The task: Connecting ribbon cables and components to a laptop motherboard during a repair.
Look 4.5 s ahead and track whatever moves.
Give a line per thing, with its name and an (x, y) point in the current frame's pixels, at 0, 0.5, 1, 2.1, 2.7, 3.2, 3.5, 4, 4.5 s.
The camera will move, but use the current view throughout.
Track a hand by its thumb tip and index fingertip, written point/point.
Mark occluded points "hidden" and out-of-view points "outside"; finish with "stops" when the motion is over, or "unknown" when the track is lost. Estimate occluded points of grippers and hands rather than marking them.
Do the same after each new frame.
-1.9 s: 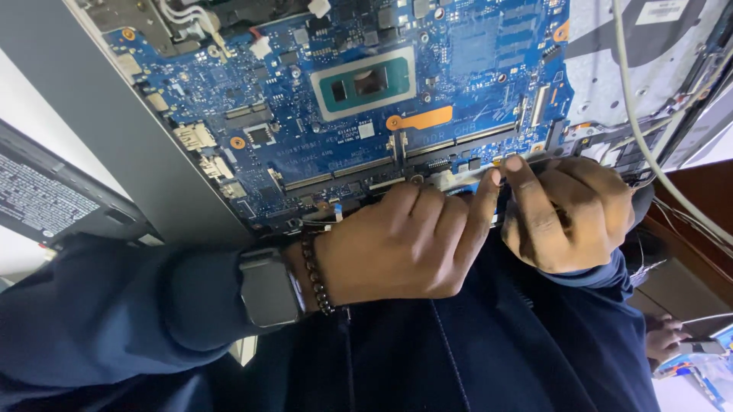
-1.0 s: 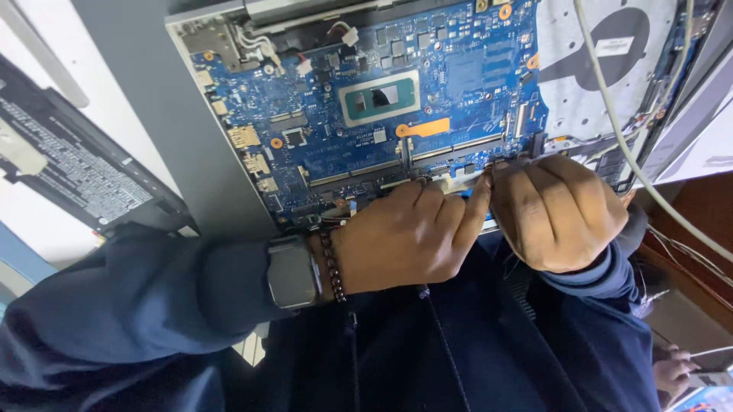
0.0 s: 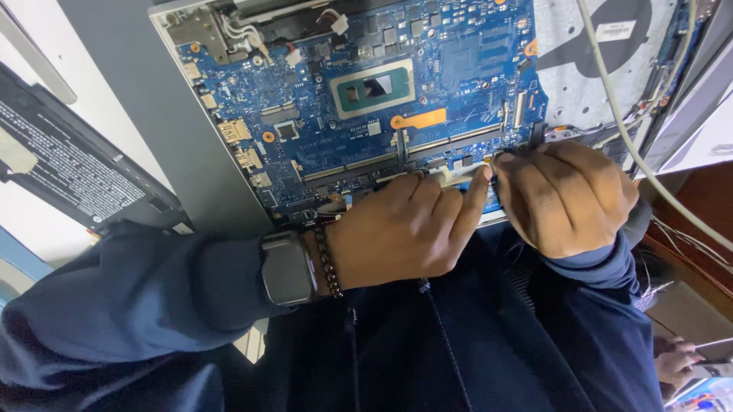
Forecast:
right hand: (496, 157)/(514, 157) (492, 153)/(513, 155) (498, 155)/(516, 154) (497, 159)/(513, 159) (494, 156)/(513, 161) (489, 161)/(505, 158) (503, 164)/(502, 157) (494, 160)/(509, 157) (491, 163)/(530, 159)

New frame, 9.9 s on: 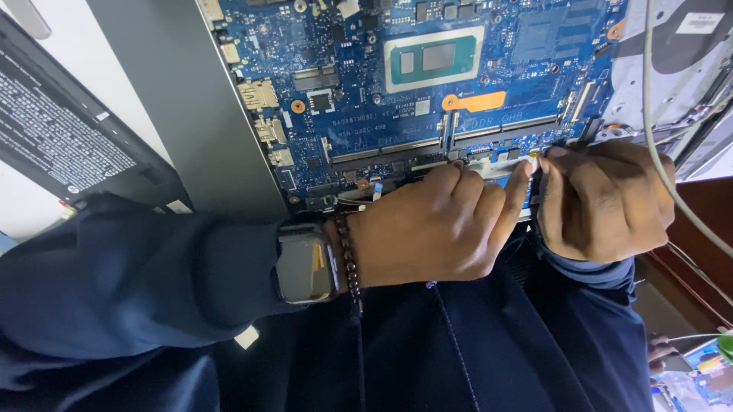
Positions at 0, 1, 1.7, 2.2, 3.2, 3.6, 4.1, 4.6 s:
right hand: (548, 160)/(562, 154) (554, 151)/(562, 147) (551, 165)/(563, 148) (556, 154)/(569, 147) (547, 150)/(578, 163) (544, 161)/(580, 159) (539, 151)/(573, 158) (543, 150)/(589, 183)

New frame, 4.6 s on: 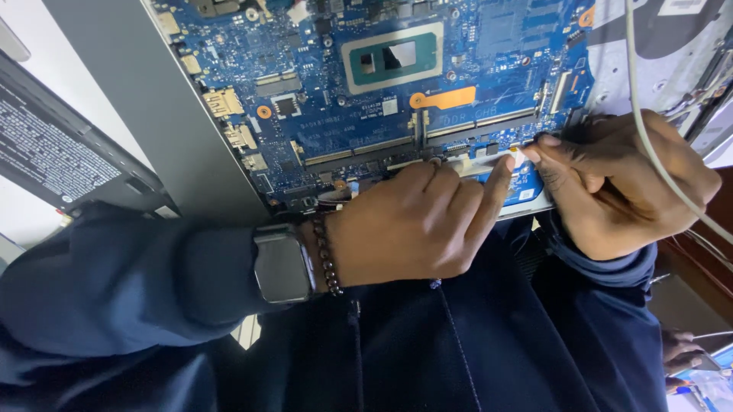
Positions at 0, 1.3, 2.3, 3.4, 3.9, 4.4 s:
short white ribbon cable with orange tip: (517, 156) (511, 152) (516, 161) (516, 181) stops
left hand: (478, 183)/(508, 160) (481, 190)/(504, 156) (473, 194)/(506, 173) (489, 224)/(499, 204) (497, 225)/(510, 209) (407, 293)/(430, 266)
right hand: (523, 146)/(572, 178) (548, 170)/(554, 159) (609, 183)/(628, 200) (606, 155)/(631, 135) (672, 178)/(654, 162) (680, 215)/(680, 184)

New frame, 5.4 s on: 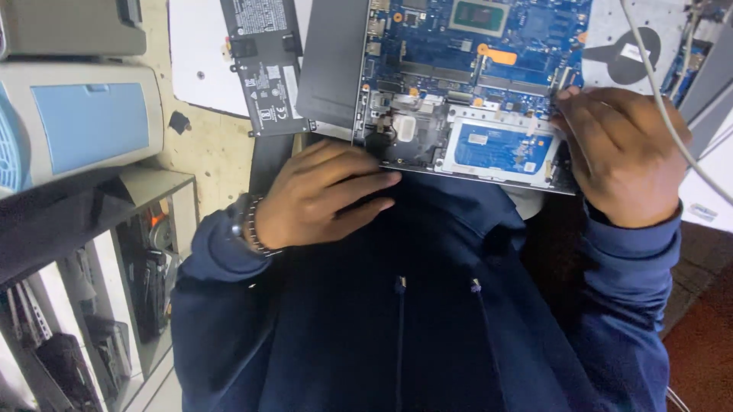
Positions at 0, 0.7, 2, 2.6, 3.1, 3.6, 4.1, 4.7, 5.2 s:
white ribbon cable with blue tab: (423, 98) (423, 98) (423, 98) (423, 98) (425, 110) stops
left hand: (393, 201)/(396, 176) (433, 106)/(437, 95) (390, 118)/(405, 97) (389, 158)/(403, 140) (414, 126)/(414, 107) (408, 121)/(406, 119) (409, 124)/(403, 119) (416, 120)/(407, 115) (406, 114)/(410, 106)
right hand: (555, 107)/(563, 96) (554, 117)/(556, 122) (545, 128)/(560, 115) (445, 152)/(457, 123) (429, 138)/(426, 115) (435, 105)/(435, 97) (416, 94)/(429, 92) (432, 89)/(438, 92) (428, 127)/(429, 110)

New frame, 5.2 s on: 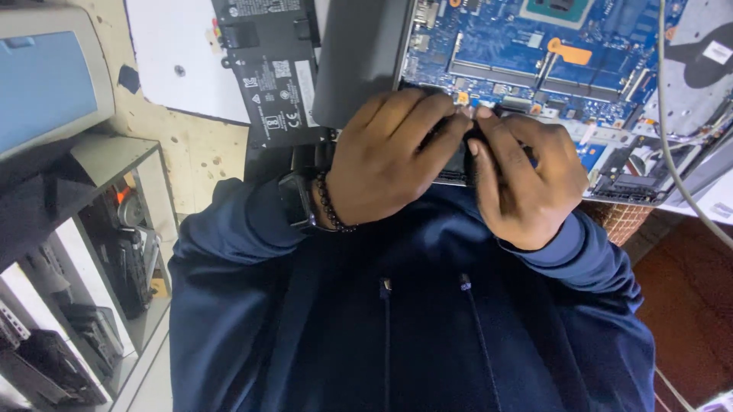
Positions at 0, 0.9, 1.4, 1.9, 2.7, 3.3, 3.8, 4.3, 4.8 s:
left hand: (460, 125)/(463, 114) (456, 121)/(454, 112) (453, 125)/(456, 112) (454, 125)/(459, 112) (457, 119)/(458, 107) (461, 105)/(459, 97) (457, 102)/(461, 96) (462, 108)/(459, 97) (464, 106)/(459, 96)

